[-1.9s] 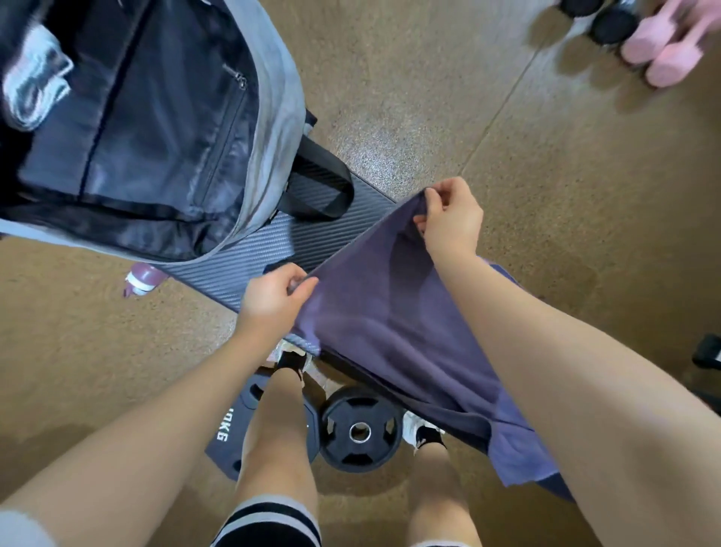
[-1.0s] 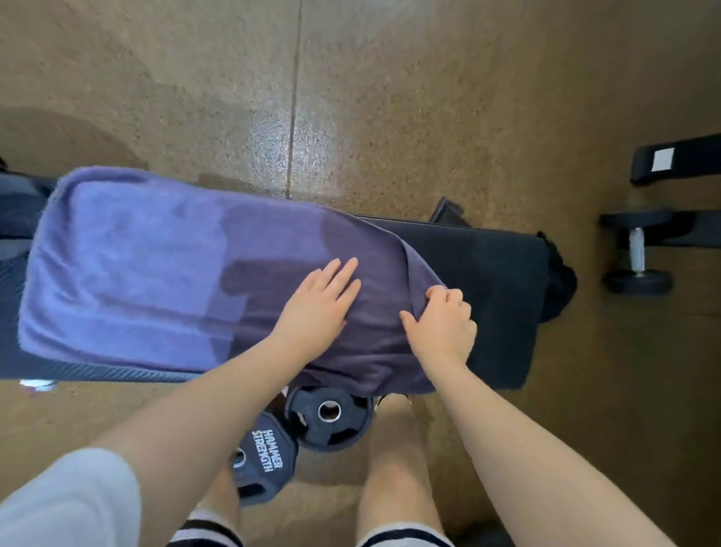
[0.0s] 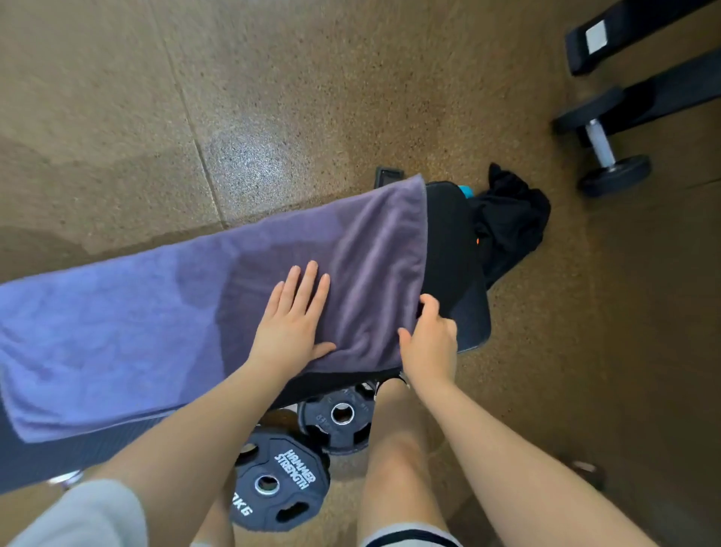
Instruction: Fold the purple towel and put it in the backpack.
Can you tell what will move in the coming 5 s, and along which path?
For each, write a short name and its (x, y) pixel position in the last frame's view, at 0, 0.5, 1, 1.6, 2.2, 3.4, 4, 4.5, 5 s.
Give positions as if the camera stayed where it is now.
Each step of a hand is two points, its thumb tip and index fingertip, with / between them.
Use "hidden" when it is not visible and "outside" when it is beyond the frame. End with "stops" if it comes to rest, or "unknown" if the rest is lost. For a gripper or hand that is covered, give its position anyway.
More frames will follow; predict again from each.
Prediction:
purple towel: (225, 310) (256, 311) (256, 311) (220, 346) (94, 378) (224, 305) (232, 313) (239, 307) (247, 302)
left hand: (324, 363)/(317, 284) (318, 416)/(312, 322) (63, 381)/(19, 368) (48, 393)/(46, 401) outside (262, 359)/(259, 362) (194, 416)/(189, 402) (155, 432)/(168, 416) (158, 420)/(154, 435)
right hand: (401, 324)/(420, 298) (402, 334)/(421, 285) (103, 334)/(85, 301) (59, 367)/(56, 377) outside (287, 197)/(286, 174) (311, 364)/(330, 369) (339, 374)/(332, 367) (326, 377)/(338, 369)

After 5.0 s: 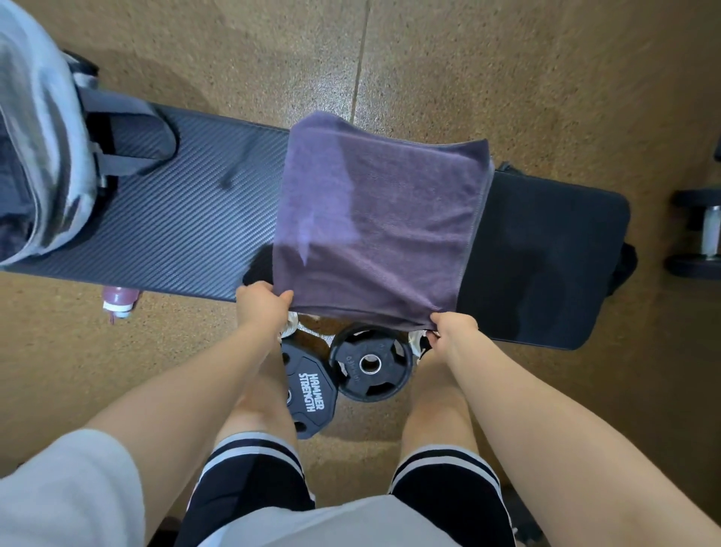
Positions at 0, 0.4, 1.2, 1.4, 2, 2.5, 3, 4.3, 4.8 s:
purple towel: (380, 226) (386, 213) outside outside outside (627, 79) (560, 91) (412, 262) (399, 262)
left hand: (287, 288)/(277, 298) (263, 236)/(239, 235) unknown
right hand: (433, 316)/(436, 316) (490, 273)/(493, 271) outside outside outside outside (686, 214)/(690, 187) (488, 240)/(502, 218) (418, 273)/(424, 232)

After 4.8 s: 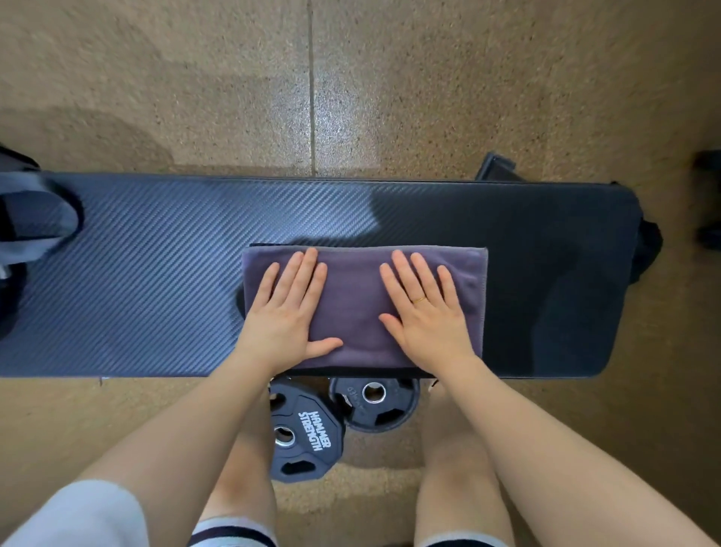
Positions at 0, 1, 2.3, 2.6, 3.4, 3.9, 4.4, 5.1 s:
purple towel: (364, 305) (382, 284) (343, 270) (371, 271) (370, 279) (271, 329) outside outside
left hand: (335, 334)/(314, 261) (424, 348)/(439, 267) (309, 299)/(304, 305) (375, 317)/(370, 305) (370, 353)/(365, 321) (308, 351)/(271, 296) outside outside
right hand: (388, 315)/(389, 265) (469, 290)/(479, 268) (354, 320)/(359, 252) (398, 277)/(384, 239) (402, 290)/(379, 284) (313, 298)/(292, 279) outside outside

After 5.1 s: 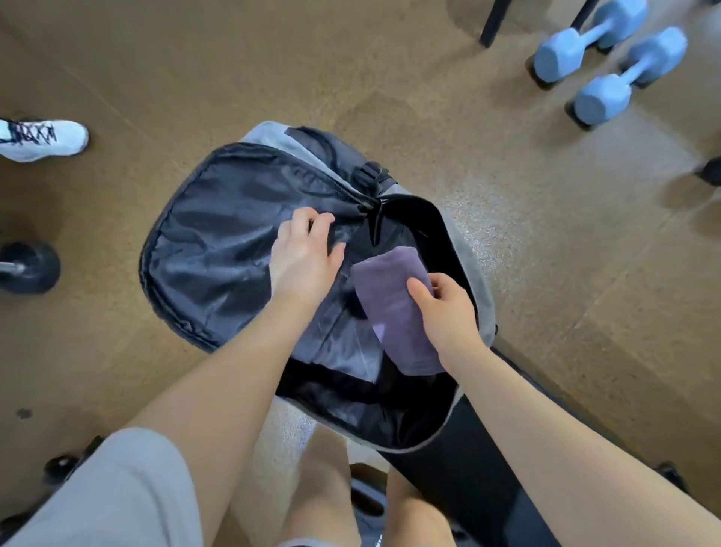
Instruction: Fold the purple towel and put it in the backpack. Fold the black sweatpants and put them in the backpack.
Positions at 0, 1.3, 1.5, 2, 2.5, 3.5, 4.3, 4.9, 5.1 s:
purple towel: (397, 309) (331, 249) (341, 240) (361, 263) (361, 263) hidden hidden hidden hidden
left hand: (338, 246)/(323, 217) (311, 235)/(302, 228) (313, 238)/(307, 231) (324, 294)/(342, 250) outside outside outside outside outside
right hand: (413, 277)/(412, 292) (319, 296)/(355, 250) (310, 275)/(328, 227) (407, 344)/(411, 329) outside outside outside outside outside

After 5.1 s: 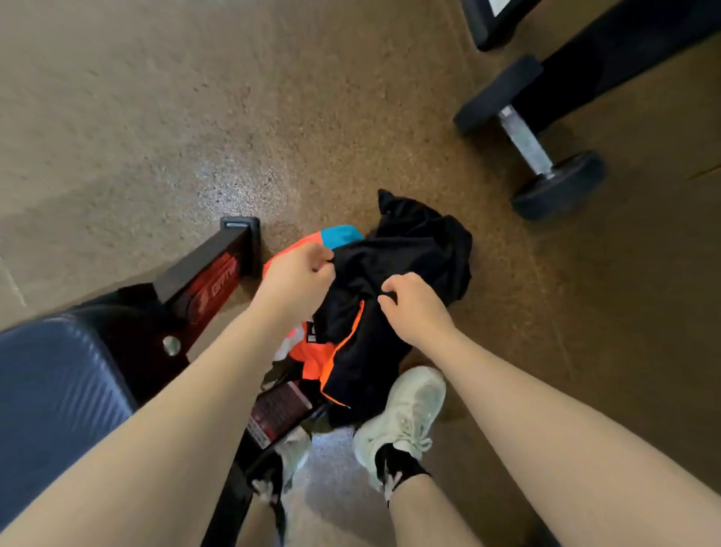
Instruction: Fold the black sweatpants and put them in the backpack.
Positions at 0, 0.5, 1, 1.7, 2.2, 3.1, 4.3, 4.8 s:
black garment with orange stripes: (383, 293) (389, 296) (421, 357) hidden hidden hidden hidden hidden
left hand: (326, 263)/(333, 252) (320, 259)/(325, 250) (400, 304)/(394, 232) unknown
right hand: (381, 291)/(383, 284) (372, 287)/(371, 283) (516, 426)/(482, 446) unknown

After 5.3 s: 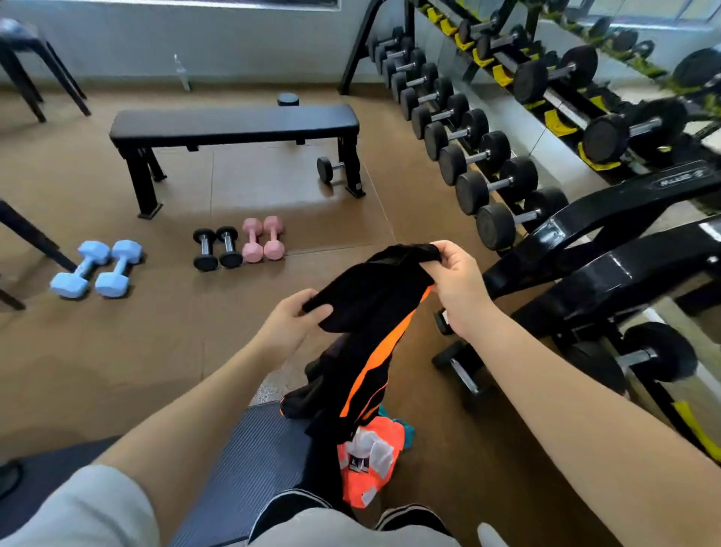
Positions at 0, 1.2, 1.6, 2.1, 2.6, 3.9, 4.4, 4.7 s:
black garment with orange stripes: (360, 333) (416, 383) (464, 357) (441, 380) (416, 393) (418, 408) (442, 403) (430, 402)
left hand: (328, 310)/(334, 307) (422, 313)/(428, 303) (446, 365)/(438, 366) (455, 327)/(456, 341) (382, 401)/(386, 390) (348, 363)/(361, 367) (385, 399)/(395, 397) (357, 328)/(359, 382)
right hand: (417, 257)/(413, 255) (460, 281)/(454, 275) (542, 259)/(543, 252) (453, 342)/(435, 320) (435, 320)/(434, 320) (453, 310)/(442, 321) (469, 307)/(467, 315) (470, 302)/(457, 315)

